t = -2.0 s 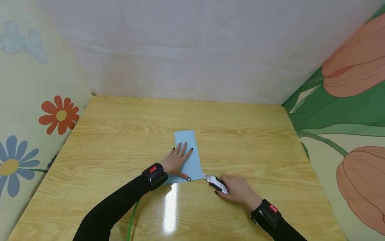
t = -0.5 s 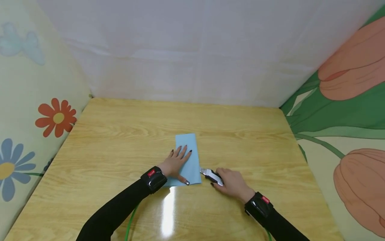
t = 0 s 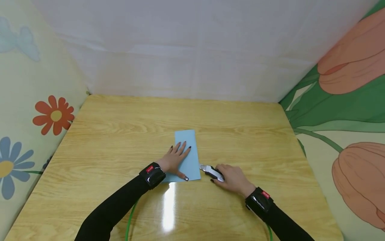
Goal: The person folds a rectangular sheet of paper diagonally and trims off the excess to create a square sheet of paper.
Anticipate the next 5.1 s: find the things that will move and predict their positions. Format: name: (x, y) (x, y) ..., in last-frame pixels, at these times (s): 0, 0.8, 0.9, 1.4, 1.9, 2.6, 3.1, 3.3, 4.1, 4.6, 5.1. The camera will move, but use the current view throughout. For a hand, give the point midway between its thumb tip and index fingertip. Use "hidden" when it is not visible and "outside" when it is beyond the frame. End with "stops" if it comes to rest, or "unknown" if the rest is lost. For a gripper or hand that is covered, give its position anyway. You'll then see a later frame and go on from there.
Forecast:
black and silver utility knife: (213, 173) (212, 171) (212, 172) (212, 169) (211, 165) (210, 162) (209, 160) (210, 161) (210, 156) (210, 153) (209, 150)
right hand: (209, 177) (208, 176) (208, 176) (208, 173) (207, 170) (207, 167) (206, 165) (206, 165) (207, 160) (206, 157) (205, 154)

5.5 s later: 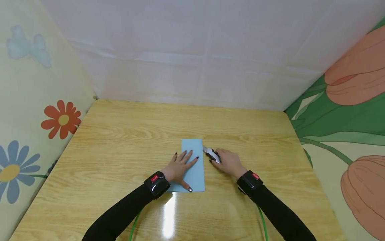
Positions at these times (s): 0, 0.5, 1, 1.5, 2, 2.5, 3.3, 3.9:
black and silver utility knife: (214, 156) (212, 153) (213, 151) (214, 151) (219, 150) (249, 154) (264, 165) (260, 161)
right hand: (209, 159) (208, 157) (209, 155) (210, 155) (216, 155) (244, 159) (233, 154) (183, 185)

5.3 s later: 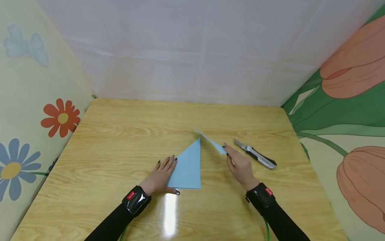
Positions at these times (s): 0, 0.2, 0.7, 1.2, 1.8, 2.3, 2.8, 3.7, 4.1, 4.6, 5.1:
light blue paper sheet with diagonal fold: (187, 171) (187, 171) (187, 171) (187, 171) (184, 166) (184, 157) (185, 147) (184, 160) stops
narrow light blue paper strip: (212, 143) (219, 146) (222, 154) stops
left hand: (171, 177) (172, 178) (173, 178) (173, 176) (172, 174) (154, 161) (150, 153) (151, 168) (160, 175) stops
right hand: (220, 152) (222, 162) (218, 178) (188, 181) (183, 173) (190, 156) (199, 151) (195, 173) (195, 176) (193, 179) (166, 184)

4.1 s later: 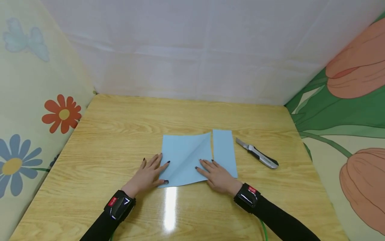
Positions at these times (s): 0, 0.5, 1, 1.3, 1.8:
right hand: (196, 174) (194, 177) (167, 182) (160, 185) unknown

